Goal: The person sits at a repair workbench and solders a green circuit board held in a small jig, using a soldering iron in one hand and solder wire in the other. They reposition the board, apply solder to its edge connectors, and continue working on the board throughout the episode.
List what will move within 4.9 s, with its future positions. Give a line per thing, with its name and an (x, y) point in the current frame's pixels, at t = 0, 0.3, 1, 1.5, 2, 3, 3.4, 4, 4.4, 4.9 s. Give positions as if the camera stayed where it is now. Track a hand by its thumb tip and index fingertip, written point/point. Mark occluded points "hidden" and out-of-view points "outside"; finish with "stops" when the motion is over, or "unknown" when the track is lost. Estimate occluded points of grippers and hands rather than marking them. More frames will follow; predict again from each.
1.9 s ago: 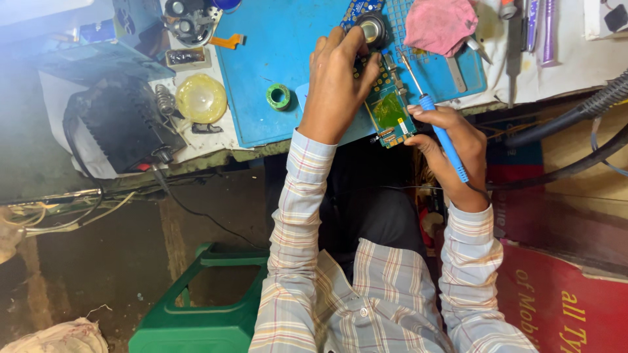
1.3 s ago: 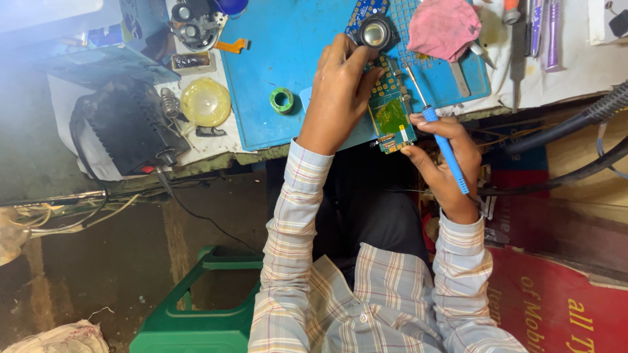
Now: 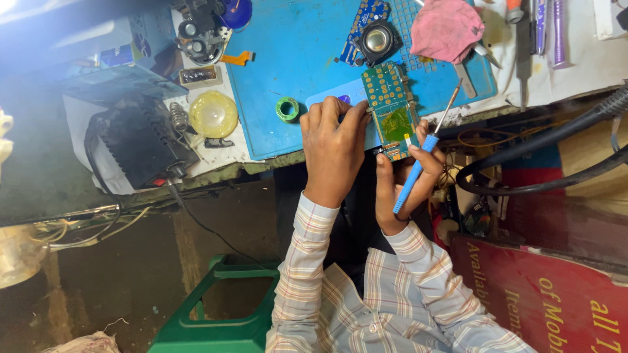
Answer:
blue-handled soldering iron: (428, 148) (436, 149) (493, 203) (469, 199) (471, 192) (474, 191) (475, 191) (489, 204) (487, 219) (469, 199)
green circuit board: (391, 112) (390, 112) (389, 108) (375, 109) stops
light blue board-holder jig: (353, 115) (354, 115) (353, 114) (345, 105) stops
left hand: (367, 117)/(364, 102) (368, 118)/(363, 101) (356, 141)/(356, 100) (376, 164)/(351, 107) (366, 159)/(354, 113) (366, 159)/(355, 113) unknown
right hand: (379, 158)/(412, 146) (396, 167)/(429, 147) (484, 205)/(502, 189) (457, 198)/(466, 184) (458, 191)/(465, 178) (460, 188)/(465, 178) (459, 189)/(459, 171) (477, 219)/(477, 195) (480, 223)/(483, 205) (452, 194)/(457, 179)

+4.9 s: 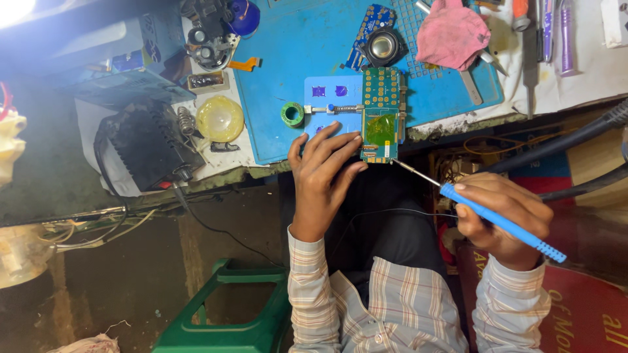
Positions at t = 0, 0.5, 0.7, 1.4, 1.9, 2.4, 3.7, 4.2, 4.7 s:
blue-handled soldering iron: (476, 208) (475, 207) (462, 221) (459, 222) (467, 218) (467, 217) (476, 198) (476, 193) (473, 184)
right hand: (458, 202)/(463, 187) (456, 205)/(462, 188) (444, 212)/(450, 199) (439, 215)/(449, 201) (448, 209)/(457, 196) (445, 209)/(456, 195) (465, 197)/(464, 183) (464, 191)/(466, 181) (468, 187)/(469, 178)

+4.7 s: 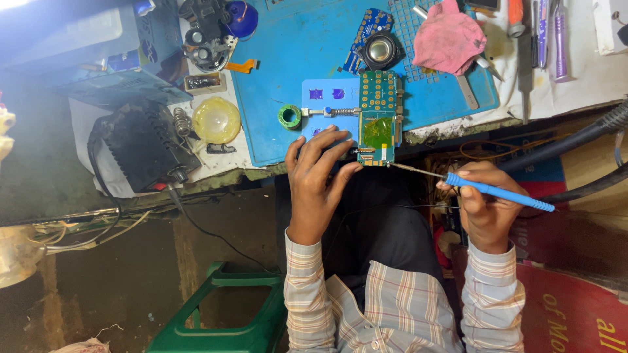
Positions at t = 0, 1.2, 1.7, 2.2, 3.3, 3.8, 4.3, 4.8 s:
blue-handled soldering iron: (471, 185) (471, 183) (473, 186) (476, 199) (463, 219) (474, 206) stops
right hand: (465, 188)/(467, 180) (470, 185)/(468, 177) (470, 188)/(467, 179) (467, 200)/(471, 182) (448, 206)/(454, 195) (452, 207)/(455, 189) (447, 204)/(450, 181) (448, 203)/(454, 182)

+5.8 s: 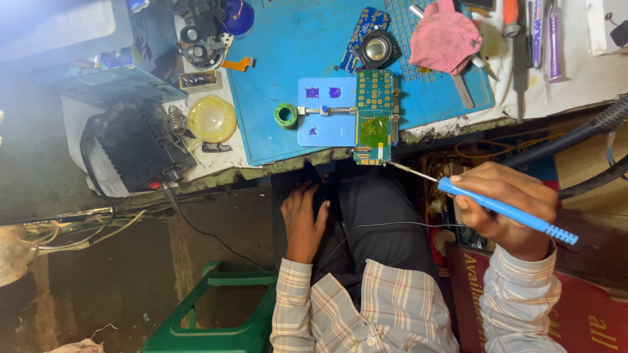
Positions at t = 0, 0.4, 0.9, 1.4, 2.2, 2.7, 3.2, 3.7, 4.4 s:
blue-handled soldering iron: (476, 199) (473, 199) (457, 217) (449, 224) (445, 227) (467, 219) (473, 200) (484, 156) (462, 106)
right hand: (457, 192)/(459, 178) (452, 191)/(454, 178) (437, 217)/(438, 198) (438, 234)/(425, 211) (420, 212)/(430, 197) (440, 201)/(450, 190) (449, 191)/(453, 177) (467, 152)/(459, 154) (456, 101)/(446, 116)

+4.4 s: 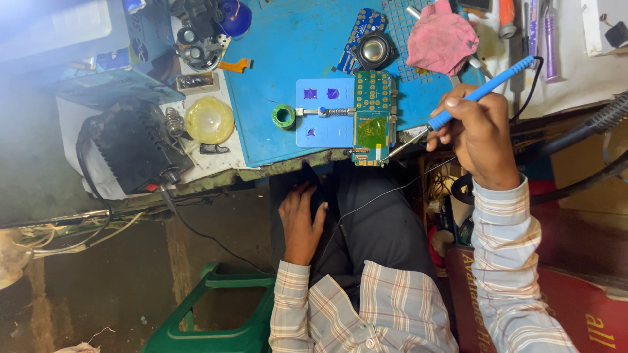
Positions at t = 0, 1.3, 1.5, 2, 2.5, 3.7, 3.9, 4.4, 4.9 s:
blue-handled soldering iron: (459, 107) (459, 106) (458, 106) (459, 110) (454, 107) (452, 106) (450, 106) stops
right hand: (453, 102)/(444, 117) (453, 99)/(443, 115) (451, 100)/(441, 116) (452, 103)/(441, 120) (448, 102)/(437, 118) (448, 100)/(440, 115) (445, 100)/(438, 114) (442, 96)/(437, 112) (442, 93)/(435, 112)

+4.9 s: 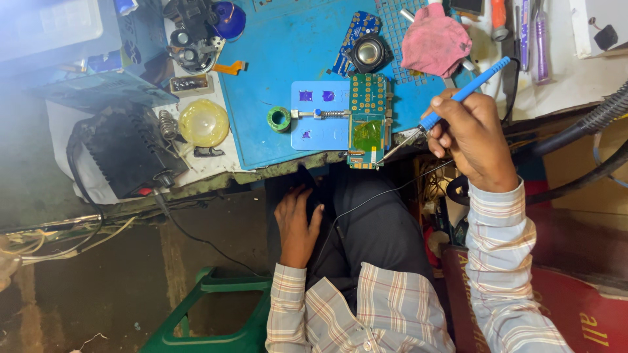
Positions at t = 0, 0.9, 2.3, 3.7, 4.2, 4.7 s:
blue-handled soldering iron: (443, 110) (437, 113) (458, 124) (421, 107) (421, 103) (423, 102)
right hand: (439, 98)/(432, 117) (433, 103)/(428, 119) (454, 116)/(443, 131) (410, 104)/(411, 122) (414, 96)/(413, 117) (416, 94)/(415, 116)

